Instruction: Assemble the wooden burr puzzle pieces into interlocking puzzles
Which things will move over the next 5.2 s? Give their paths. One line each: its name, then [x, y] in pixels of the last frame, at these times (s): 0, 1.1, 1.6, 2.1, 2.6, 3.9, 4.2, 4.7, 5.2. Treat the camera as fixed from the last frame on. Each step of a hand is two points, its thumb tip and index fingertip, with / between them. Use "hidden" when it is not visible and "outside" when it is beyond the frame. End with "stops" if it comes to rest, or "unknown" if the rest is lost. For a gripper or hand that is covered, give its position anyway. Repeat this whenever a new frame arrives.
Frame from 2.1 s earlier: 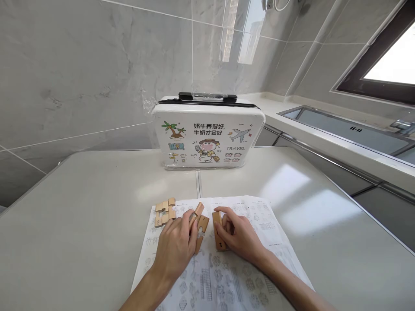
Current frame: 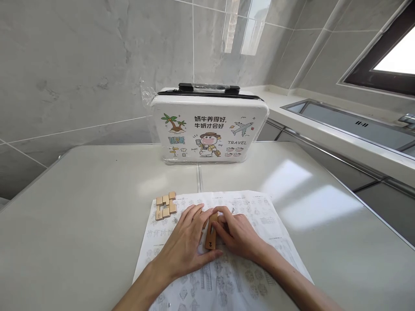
flat wooden piece with L-shaped notch: hidden [163, 226] [177, 214] [173, 215] stops
flat wooden piece with T-shaped notch: hidden hidden [181, 227] [172, 230] stops
flat wooden piece with oval slot: [211, 232] [194, 236] [179, 238] stops
short notched wooden block: [159, 208] [159, 208] [159, 208] [159, 208] [159, 208] hidden hidden [156, 203] [224, 242]
short notched wooden block: [165, 206] [165, 206] [165, 206] [165, 206] [165, 206] [162, 204] [159, 202] [163, 199] [235, 242]
short notched wooden block: [172, 203] [172, 203] [172, 203] [172, 203] [172, 203] [170, 203] [166, 200] [166, 205] [237, 239]
left hand: [219, 252]/[215, 210] [193, 241]/[211, 220] [186, 211]/[188, 201] unknown
right hand: [216, 221]/[212, 216] [216, 222]/[210, 218] [214, 223]/[210, 221] [215, 222]/[209, 225] [215, 221]/[209, 224] [215, 223]/[209, 226] [215, 222]/[209, 226] [213, 227]/[209, 227] [230, 217]/[219, 226]

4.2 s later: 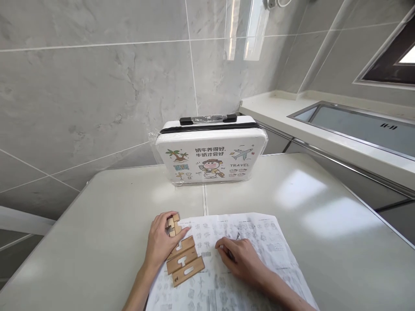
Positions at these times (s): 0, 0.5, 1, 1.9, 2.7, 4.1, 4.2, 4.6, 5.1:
short notched wooden block: hidden [168, 230] [231, 275] [232, 249] [224, 248] [230, 261] [230, 264] [234, 277] [229, 262]
short notched wooden block: [171, 227] [174, 226] [240, 279] [258, 255] [236, 249] [245, 268] [245, 272] [259, 283] [253, 260]
short notched wooden block: [177, 224] [178, 232] [246, 278] [270, 262] [255, 262] [255, 254] [254, 255] [260, 253] [277, 242]
left hand: [186, 226]/[177, 215] [184, 228]/[171, 215] [256, 301]/[248, 246] [241, 282]/[239, 233] [221, 254]/[237, 233] [246, 270]/[247, 251] [246, 265]/[249, 257] [262, 302]/[249, 262] [246, 259]/[244, 263]
right hand: [222, 249]/[218, 252] [220, 257]/[216, 256] [234, 256]/[223, 264] [269, 241]/[247, 238] [253, 256]/[238, 241] [251, 260]/[247, 277] [249, 261]/[248, 279] [251, 260]/[251, 271] [268, 249]/[266, 247]

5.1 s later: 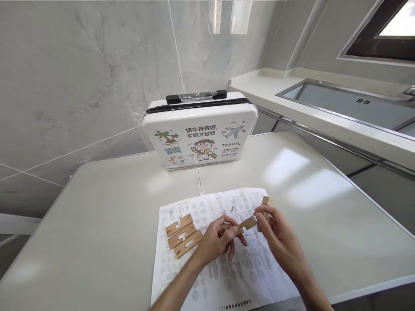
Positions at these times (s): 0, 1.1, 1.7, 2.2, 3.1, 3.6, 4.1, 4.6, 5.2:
short notched wooden block: [224, 232] [226, 236] [227, 239] [229, 238] [233, 237] [249, 243] [248, 220] [247, 226] [249, 228]
short notched wooden block: [245, 226] [241, 223] [241, 225] [226, 211] [226, 214] [225, 214] [231, 217] [239, 226] [240, 227]
short notched wooden block: [265, 207] [260, 231] [248, 224] [228, 211] [229, 214] [223, 209] [229, 212] [238, 220] [237, 221]
left hand: [239, 226]/[237, 231] [245, 236]/[242, 213] [249, 240]/[249, 233] [233, 219]/[238, 220] [233, 222]/[236, 223] [228, 213]/[232, 216] [243, 233]/[231, 207] [251, 243]/[240, 212] [251, 243]/[241, 214]
right hand: [258, 214]/[256, 214] [250, 229]/[251, 220] [245, 224]/[243, 220] [249, 220]/[243, 224] [221, 231]/[221, 237] [242, 234]/[241, 236] [253, 220]/[245, 218] [252, 222]/[251, 227] [252, 233]/[247, 225]

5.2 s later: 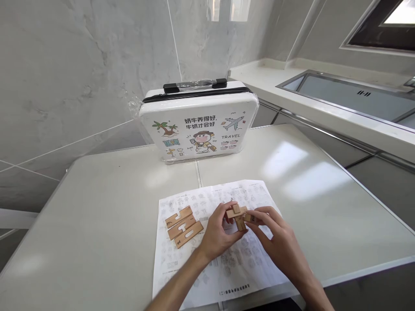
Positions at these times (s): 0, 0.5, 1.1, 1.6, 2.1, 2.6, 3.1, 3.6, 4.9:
flat wooden piece with L-shaped notch: [179, 217] [179, 217] [179, 217] [179, 217] [179, 217] [179, 217] [179, 217] [179, 217] [182, 229]
flat wooden piece with T-shaped notch: [182, 227] [182, 227] [182, 227] [182, 227] [182, 227] [182, 227] [182, 227] [182, 227] [187, 242]
flat wooden piece with oval slot: [189, 234] [189, 234] [189, 234] [189, 234] [189, 234] [189, 234] [189, 234] [187, 239] [196, 215]
short notched wooden block: [248, 218] [246, 226] [243, 225] [258, 201] [257, 183] [253, 184] stops
short notched wooden block: [239, 218] [244, 228] [243, 226] [258, 201] [257, 183] [253, 184] stops
short notched wooden block: [236, 212] [238, 222] [239, 224] [256, 200] [256, 182] [253, 183] stops
left hand: [249, 232]/[239, 205] [254, 247]/[248, 215] [253, 248]/[246, 212] [244, 233]/[239, 201] [195, 241]/[186, 215] [185, 244]/[170, 220] [183, 245]/[171, 223] [183, 246]/[175, 226] [175, 242]/[177, 240]
right hand: [251, 223]/[245, 215] [253, 231]/[245, 227] [250, 218]/[257, 237] [266, 198]/[265, 209] [263, 184]/[267, 188] [260, 186]/[263, 187] [260, 190]/[261, 189] [204, 245]/[196, 234] [201, 224]/[208, 227]

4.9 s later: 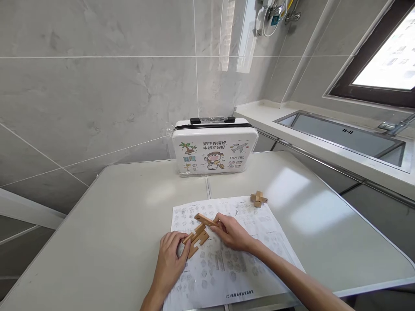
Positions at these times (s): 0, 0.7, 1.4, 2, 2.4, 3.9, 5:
flat wooden piece with L-shaped notch: [195, 233] [204, 213] stops
flat wooden piece with oval slot: [207, 221] [215, 205] [215, 206] [214, 206] [214, 206] [212, 211] [210, 212]
left hand: [190, 240]/[191, 240] [203, 213]/[201, 219] [201, 211]/[198, 219] [201, 211]/[198, 219] [202, 212]/[200, 221] [204, 213]/[202, 223] [208, 214]/[205, 223]
right hand: [213, 227]/[218, 230] [217, 208]/[219, 216] [216, 211]/[217, 216] [217, 212]/[217, 217] [217, 213]/[217, 218] [215, 215]/[215, 220] [214, 216]/[214, 220]

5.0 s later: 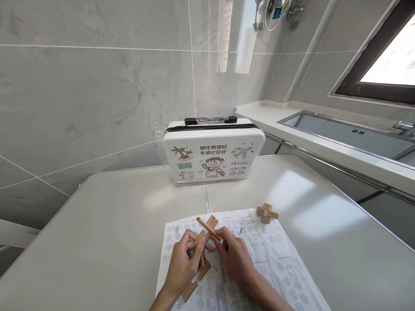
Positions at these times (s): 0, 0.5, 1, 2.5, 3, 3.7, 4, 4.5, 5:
flat wooden piece with L-shaped notch: [204, 232] [205, 231] [194, 221] [199, 226] [202, 226] [214, 252] [215, 253] [211, 250] [212, 247]
flat wooden piece with T-shaped notch: [196, 280] [196, 280] [196, 280] [203, 280] [220, 259] [231, 258] [230, 255] [222, 263] [218, 253]
flat wooden piece with oval slot: [209, 230] [209, 229] [197, 218] [202, 224] [204, 224] [212, 257] [211, 259] [215, 260] [213, 253]
left hand: [206, 237]/[203, 248] [206, 238]/[203, 248] [194, 228]/[191, 237] [194, 227]/[191, 230] [196, 228]/[193, 230] [207, 239]/[205, 246] [207, 239]/[207, 246] [203, 237]/[204, 236] [218, 253]/[209, 227]
right hand: [215, 237]/[214, 241] [213, 237]/[214, 241] [208, 246]/[211, 243] [203, 283]/[204, 266] [217, 244]/[214, 252] [232, 226]/[223, 229] [226, 229]/[220, 233] [218, 243]/[214, 248] [220, 238]/[215, 243]

